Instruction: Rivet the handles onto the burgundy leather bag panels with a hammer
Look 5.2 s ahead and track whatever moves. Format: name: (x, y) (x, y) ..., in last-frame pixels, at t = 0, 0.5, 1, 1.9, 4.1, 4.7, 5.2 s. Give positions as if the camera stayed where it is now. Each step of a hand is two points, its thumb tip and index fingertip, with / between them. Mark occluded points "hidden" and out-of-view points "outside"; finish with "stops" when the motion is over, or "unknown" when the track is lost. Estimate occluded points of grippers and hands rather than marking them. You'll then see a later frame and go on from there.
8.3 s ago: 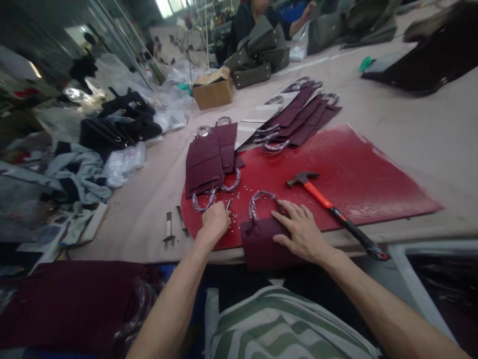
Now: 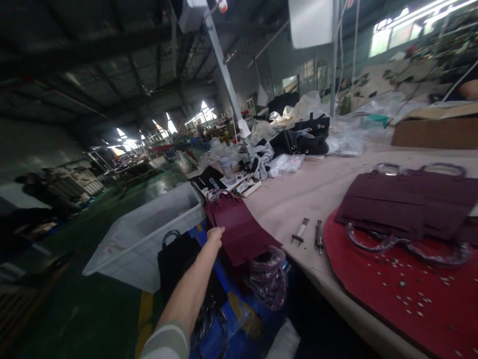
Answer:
burgundy bag panel with handles: (239, 227) (233, 235) stops
burgundy bag panel with handles: (385, 204) (385, 204) (385, 204) outside outside outside outside

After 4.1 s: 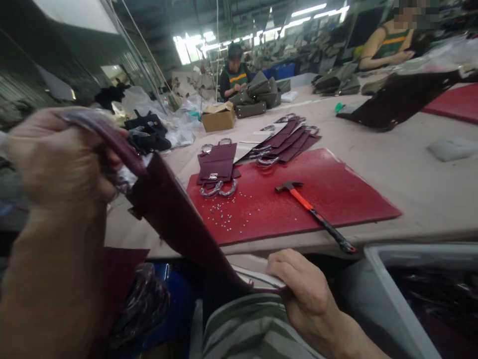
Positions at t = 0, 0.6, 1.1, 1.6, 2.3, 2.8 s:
burgundy bag panel with handles: (183, 227) (249, 237) (252, 244) (247, 241) (242, 239) (242, 239)
left hand: (73, 138)/(90, 135) (244, 189)/(241, 187) (251, 198)/(249, 196) (234, 237)/(232, 220) (236, 243)/(235, 221) (226, 232)/(226, 218)
right hand: (282, 282)/(272, 292) (275, 251)/(275, 238) (252, 240)/(251, 216) (252, 239)/(252, 218) (243, 238)/(244, 217) (242, 233)/(237, 220)

